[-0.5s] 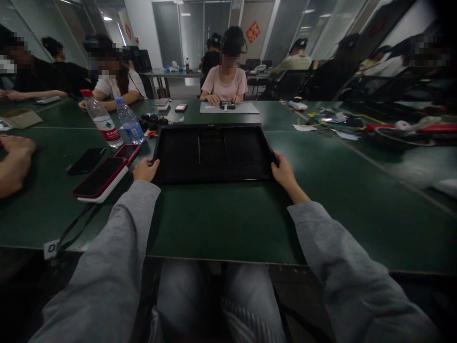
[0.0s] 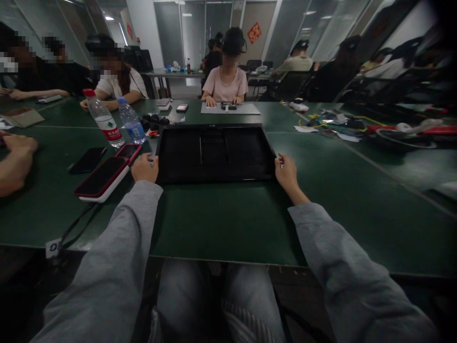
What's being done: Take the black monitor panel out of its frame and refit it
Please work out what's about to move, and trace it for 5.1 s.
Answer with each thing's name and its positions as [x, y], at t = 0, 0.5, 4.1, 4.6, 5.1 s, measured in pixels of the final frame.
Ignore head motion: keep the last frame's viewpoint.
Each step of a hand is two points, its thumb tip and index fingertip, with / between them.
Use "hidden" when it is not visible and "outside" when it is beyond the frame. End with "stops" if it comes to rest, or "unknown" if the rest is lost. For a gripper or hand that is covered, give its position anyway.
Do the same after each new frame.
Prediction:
black rectangular monitor frame: [214, 152] [214, 152] [267, 109] [223, 136] [217, 149]
left hand: [157, 157]/[154, 156] [191, 162]/[188, 155] [153, 158]/[146, 163] [165, 153]/[164, 160] [161, 161]/[161, 161]
right hand: [276, 160]/[277, 151] [237, 162]/[241, 147] [304, 151]/[331, 130] [278, 157]/[291, 146] [273, 163]/[273, 154]

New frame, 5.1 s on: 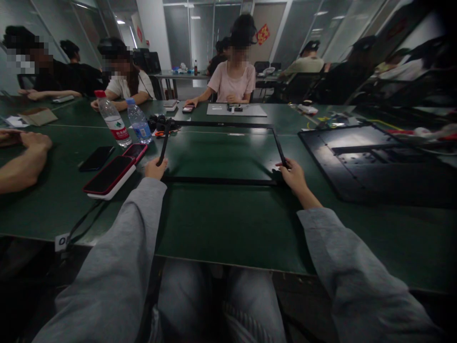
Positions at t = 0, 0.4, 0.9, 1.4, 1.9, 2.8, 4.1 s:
black rectangular monitor frame: [223, 151] [222, 157] [221, 161] [221, 161] [221, 161] [220, 161] [223, 138]
left hand: [166, 161]/[166, 162] [168, 165]/[167, 167] [168, 166]/[166, 166] [168, 167]/[164, 164] [168, 167]/[164, 164] [168, 166]/[165, 164] [158, 154]/[153, 144]

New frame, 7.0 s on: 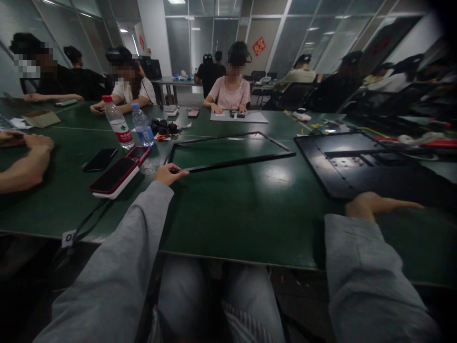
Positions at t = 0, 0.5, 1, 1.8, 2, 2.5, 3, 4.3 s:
black rectangular monitor frame: [225, 152] [210, 87] [213, 87] [236, 156] [232, 154] [226, 161] stops
left hand: [187, 173]/[179, 172] [174, 156]/[168, 163] [174, 154]/[167, 162] [193, 180]/[185, 174] [191, 184]/[182, 179] [191, 190]/[182, 183] [191, 189]/[182, 183] [169, 165]/[166, 162]

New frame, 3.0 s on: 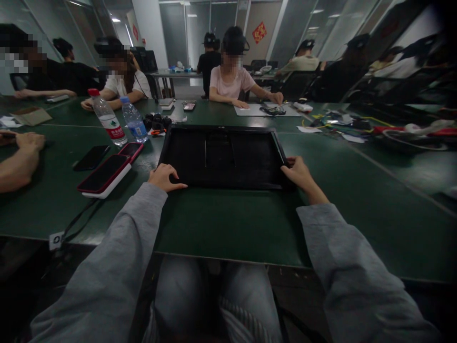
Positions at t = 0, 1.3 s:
left hand: [185, 186]/[175, 180] [162, 161]/[159, 159]

